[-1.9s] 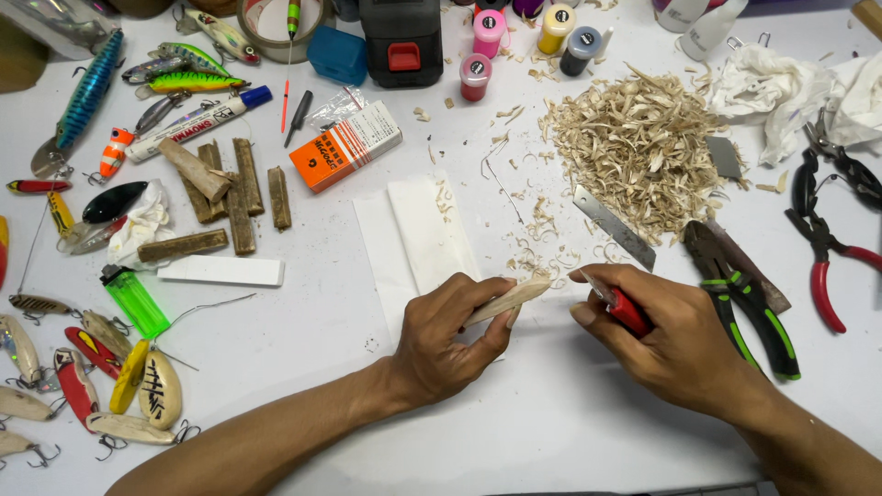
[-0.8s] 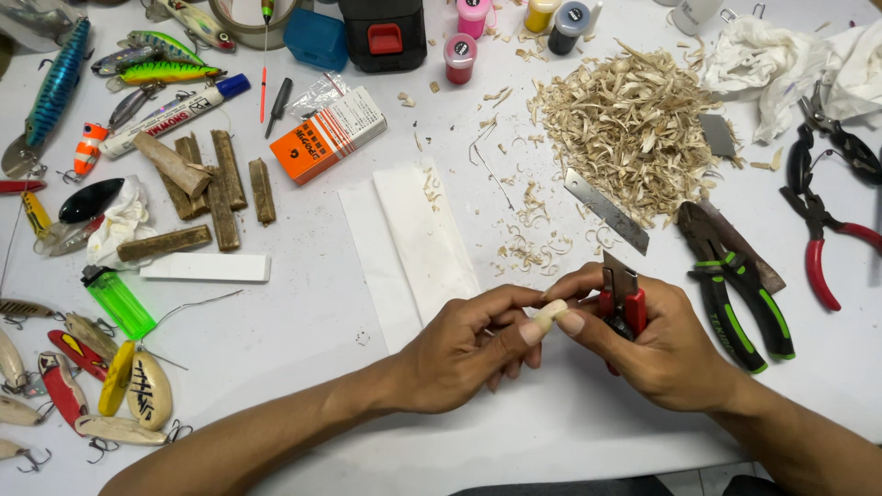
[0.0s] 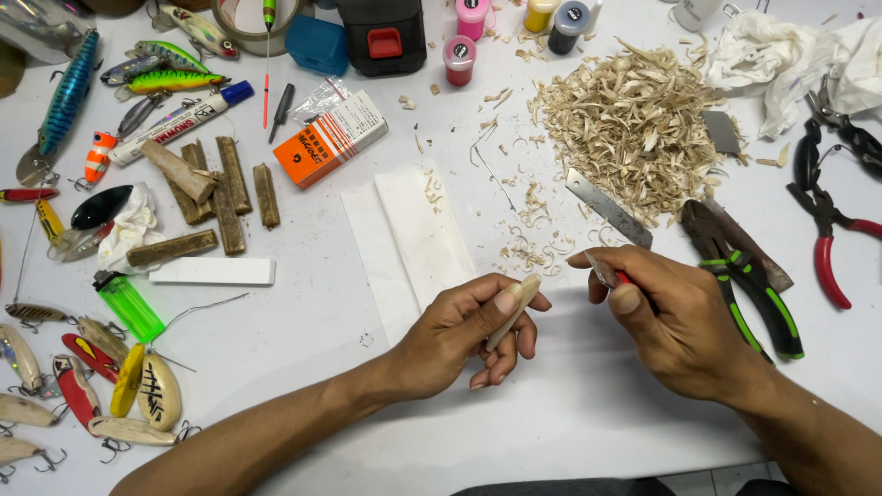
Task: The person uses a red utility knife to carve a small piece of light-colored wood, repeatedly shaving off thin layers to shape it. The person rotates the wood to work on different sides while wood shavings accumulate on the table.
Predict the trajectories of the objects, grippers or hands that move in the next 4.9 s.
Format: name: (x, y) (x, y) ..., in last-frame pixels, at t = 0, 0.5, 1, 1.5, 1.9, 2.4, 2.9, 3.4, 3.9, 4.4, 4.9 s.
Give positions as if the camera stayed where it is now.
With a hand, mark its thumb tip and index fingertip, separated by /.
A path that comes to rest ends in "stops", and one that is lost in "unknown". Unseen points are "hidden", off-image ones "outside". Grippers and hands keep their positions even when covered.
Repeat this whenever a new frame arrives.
small light-colored wood piece: (515, 309) (517, 297) (493, 298) (494, 295) (477, 281) (465, 277) (495, 313) (498, 315) (491, 309) stops
red utility knife: (617, 281) (613, 289) (610, 295) (603, 296) (594, 293) (590, 294) (563, 317) (560, 314) (570, 307) (562, 307) (553, 307)
left hand: (513, 294)/(544, 311) (515, 300)/(535, 304) (518, 303)/(503, 289) (509, 301)/(517, 286) (497, 283)/(493, 272) (506, 315)/(496, 276) (558, 384)/(503, 331) (555, 365)/(507, 331) (552, 373)/(488, 331) (549, 373)/(501, 324) (547, 350)/(510, 325)
right hand: (620, 293)/(579, 261) (599, 301)/(580, 270) (590, 311)/(576, 273) (578, 313)/(568, 273) (566, 308)/(567, 266) (559, 312)/(564, 269) (533, 332)/(540, 291) (525, 326)/(540, 291) (538, 321)/(546, 283) (535, 324)/(542, 281) (524, 321)/(538, 285)

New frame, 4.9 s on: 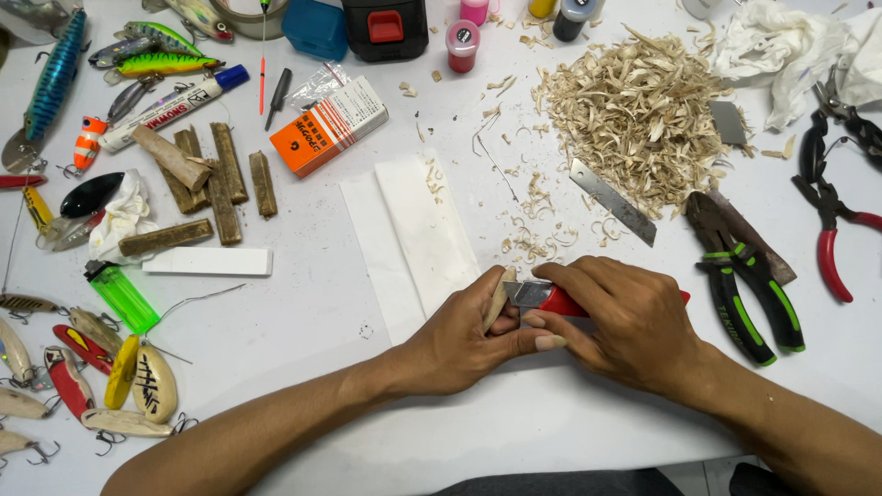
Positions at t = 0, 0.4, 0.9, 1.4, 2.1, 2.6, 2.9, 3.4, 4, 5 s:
left hand: (552, 342)/(515, 317) (549, 336)/(505, 318) (543, 327)/(503, 318) (541, 327)/(500, 319) (546, 326)/(499, 323) (556, 343)/(507, 323) (550, 336)/(500, 323) (552, 339)/(501, 327) (556, 345)/(497, 320) (535, 311)/(503, 311)
right hand: (529, 313)/(544, 276) (529, 314)/(543, 276) (528, 312)/(547, 275) (528, 315)/(547, 280) (539, 309)/(556, 273) (532, 316)/(549, 284) (533, 316)/(551, 285) (534, 316)/(555, 292) (543, 305)/(561, 277) (524, 306)/(549, 280)

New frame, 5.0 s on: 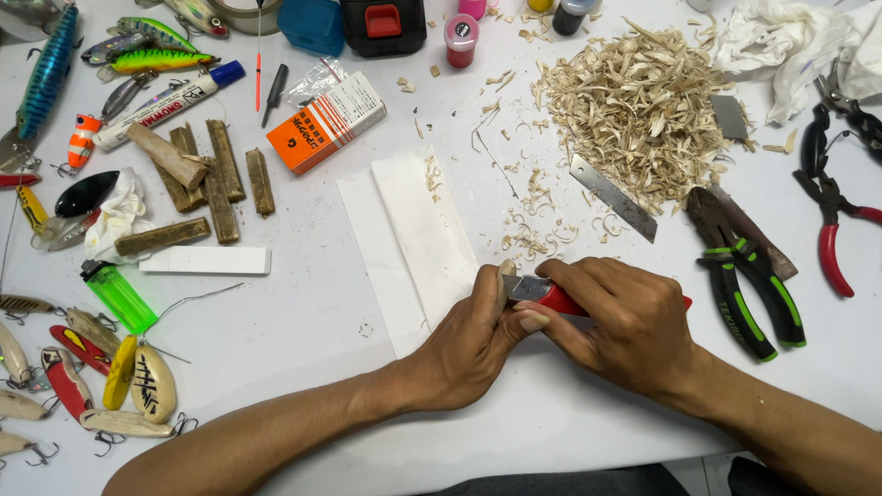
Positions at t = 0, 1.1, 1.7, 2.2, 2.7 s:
left hand: (535, 310)/(503, 309) (529, 305)/(490, 316) (550, 326)/(505, 314) stops

